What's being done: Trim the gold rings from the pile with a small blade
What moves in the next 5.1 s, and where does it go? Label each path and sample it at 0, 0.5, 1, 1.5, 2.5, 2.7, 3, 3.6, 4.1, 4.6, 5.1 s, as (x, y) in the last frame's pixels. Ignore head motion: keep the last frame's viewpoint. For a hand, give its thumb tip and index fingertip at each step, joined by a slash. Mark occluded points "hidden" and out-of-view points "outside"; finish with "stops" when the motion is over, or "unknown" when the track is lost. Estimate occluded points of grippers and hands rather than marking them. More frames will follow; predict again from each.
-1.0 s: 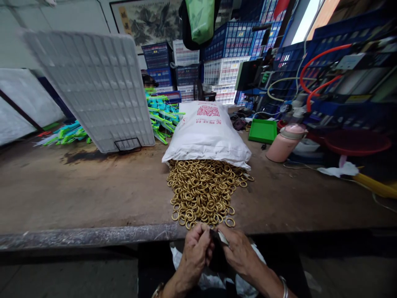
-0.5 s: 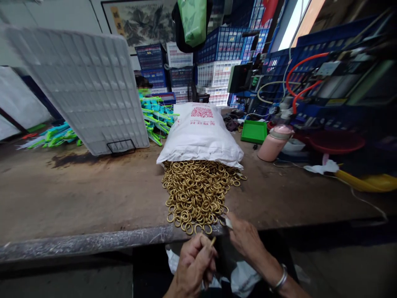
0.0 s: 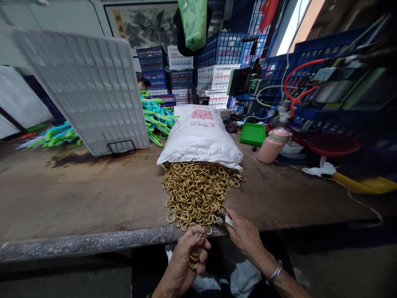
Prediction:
small blade with white handle: (227, 219) (213, 235) (214, 232) (216, 228) (210, 242) (209, 242) (208, 236) (219, 241) (216, 238) (228, 219) (230, 204)
bunch of gold rings: (196, 254) (197, 253) (194, 243) (198, 250) (197, 254) (197, 255) (196, 262) (202, 264) (204, 260) (204, 262) (201, 261)
left hand: (202, 233)/(204, 233) (201, 232)/(204, 234) (204, 233)/(202, 243) (201, 232)/(203, 242) (204, 239)/(203, 250) (204, 240)/(202, 251) (203, 243)/(204, 253) (207, 247)/(209, 257) (210, 247)/(211, 255) (209, 249)/(210, 255) (206, 247)/(205, 257)
right hand: (229, 222)/(226, 220) (215, 236)/(211, 235) (204, 228)/(209, 237) (207, 223)/(210, 234) (216, 244)/(207, 243) (217, 246)/(207, 243) (221, 239)/(211, 233) (206, 239)/(207, 246) (207, 234)/(212, 248) (219, 213)/(220, 224) (227, 205)/(228, 209)

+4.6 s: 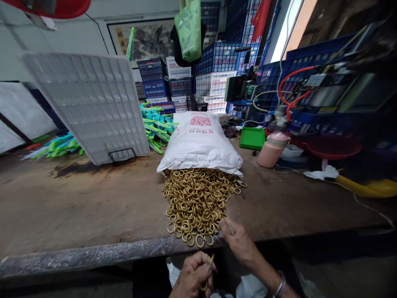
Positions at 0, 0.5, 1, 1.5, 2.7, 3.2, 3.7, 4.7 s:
small blade with white handle: (230, 228) (232, 212) (229, 215) (233, 213) (213, 241) (214, 238) (211, 238) (218, 238)
left hand: (211, 261)/(213, 268) (209, 259)/(208, 269) (208, 262)/(208, 271) (205, 271)/(204, 275) (201, 244)/(205, 251) (202, 242)/(203, 254) (201, 240)/(201, 255) (200, 247)/(202, 256)
right hand: (220, 222)/(221, 233) (228, 213)/(230, 217) (231, 217)/(228, 218) (231, 214)/(231, 218) (203, 238)/(209, 250) (204, 235)/(208, 249) (201, 235)/(207, 247) (205, 235)/(208, 248)

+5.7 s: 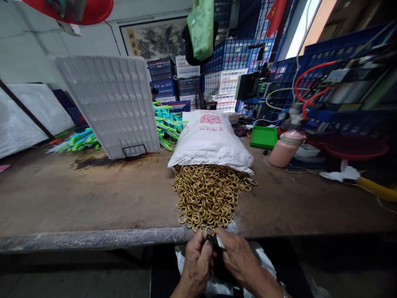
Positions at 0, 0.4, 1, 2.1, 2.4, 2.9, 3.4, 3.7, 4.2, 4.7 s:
small blade with white handle: (217, 240) (242, 224) (219, 209) (222, 211) (223, 212) (224, 213) (224, 224) (223, 225) (243, 197) (240, 199)
bunch of gold rings: (208, 233) (216, 248) hidden (212, 220) (210, 216) (210, 216) (213, 217) (214, 219) (213, 225) (205, 233)
left hand: (212, 236)/(212, 248) (215, 252)/(217, 263) (192, 230)/(197, 236) (210, 219)/(220, 217) (211, 215)/(218, 218) (212, 215)/(212, 226) (215, 212)/(214, 224) (218, 216)/(216, 227) (216, 214)/(220, 229) (212, 214)/(214, 218)
right hand: (225, 249)/(213, 243) (242, 228)/(234, 225) (225, 213)/(217, 202) (215, 220)/(216, 222) (212, 208)/(216, 217) (212, 211)/(217, 218) (228, 230)/(220, 229) (232, 237)/(221, 229) (241, 197)/(240, 201) (238, 200)/(238, 203)

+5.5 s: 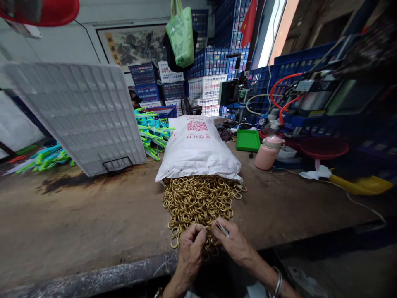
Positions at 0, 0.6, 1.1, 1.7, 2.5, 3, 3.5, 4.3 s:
small blade with white handle: (222, 228) (218, 226) (218, 225) (213, 235) (214, 215) (213, 212) (212, 214) (215, 222)
bunch of gold rings: (206, 230) (205, 232) (205, 232) (202, 232) (189, 251) (191, 244) (193, 248) (202, 234)
left hand: (207, 228)/(208, 239) (206, 227)/(207, 241) (206, 227)/(209, 240) (202, 227)/(202, 239) (192, 225)/(195, 235) (194, 226)/(198, 229) (197, 226)/(197, 236) (202, 221)/(206, 228)
right hand: (211, 226)/(216, 236) (207, 225)/(212, 231) (209, 222)/(211, 231) (217, 243)/(211, 242) (218, 218)/(212, 217) (218, 215)/(213, 214) (217, 215)/(214, 216) (207, 219)/(210, 227)

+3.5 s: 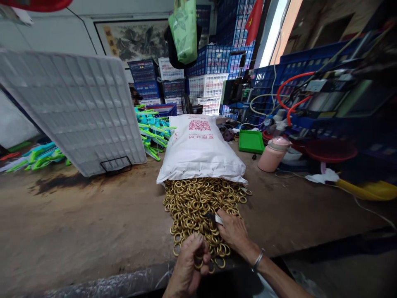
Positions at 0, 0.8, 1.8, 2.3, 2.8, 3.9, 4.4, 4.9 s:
small blade with white handle: (216, 219) (222, 229) (216, 228) (216, 227) (216, 226) (221, 223) (219, 227) (217, 234)
bunch of gold rings: (199, 259) (208, 243) (203, 236) (203, 236) (204, 235) (206, 234) (206, 244) (200, 258)
left hand: (204, 235)/(203, 245) (208, 229)/(211, 236) (206, 231)/(206, 244) (204, 229)/(205, 242) (205, 228)/(204, 240) (205, 228)/(206, 236) (208, 235)/(204, 245) (207, 240)/(206, 246)
right hand: (222, 221)/(218, 221) (213, 226)/(217, 235) (207, 226)/(214, 236) (208, 224)/(212, 237) (207, 224)/(213, 235) (210, 218)/(213, 230) (207, 226)/(210, 235) (205, 231)/(209, 242)

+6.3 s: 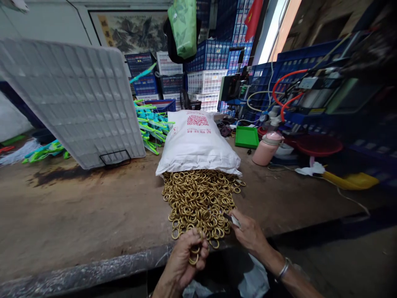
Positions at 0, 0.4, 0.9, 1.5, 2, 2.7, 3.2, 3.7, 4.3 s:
small blade with white handle: (233, 219) (221, 220) (228, 230) (229, 237) (232, 235) (233, 236) (233, 226) (222, 215) (236, 217)
bunch of gold rings: (194, 253) (196, 260) (210, 241) (217, 246) (221, 249) (244, 277) (219, 281) hidden hidden
left hand: (203, 238)/(203, 236) (202, 248)/(203, 238) (211, 229)/(210, 228) (220, 242)/(220, 252) (223, 243)/(224, 254) (244, 269)/(240, 287) (220, 261)/(221, 269) (226, 268)/(224, 272) (227, 235)/(227, 225)
right hand: (235, 221)/(229, 220) (226, 223)/(219, 219) (219, 227)/(217, 229) (219, 234)/(223, 243) (224, 233)/(225, 243) (242, 245)/(231, 240) (234, 228)/(227, 222) (225, 218)/(221, 216) (228, 218)/(228, 223)

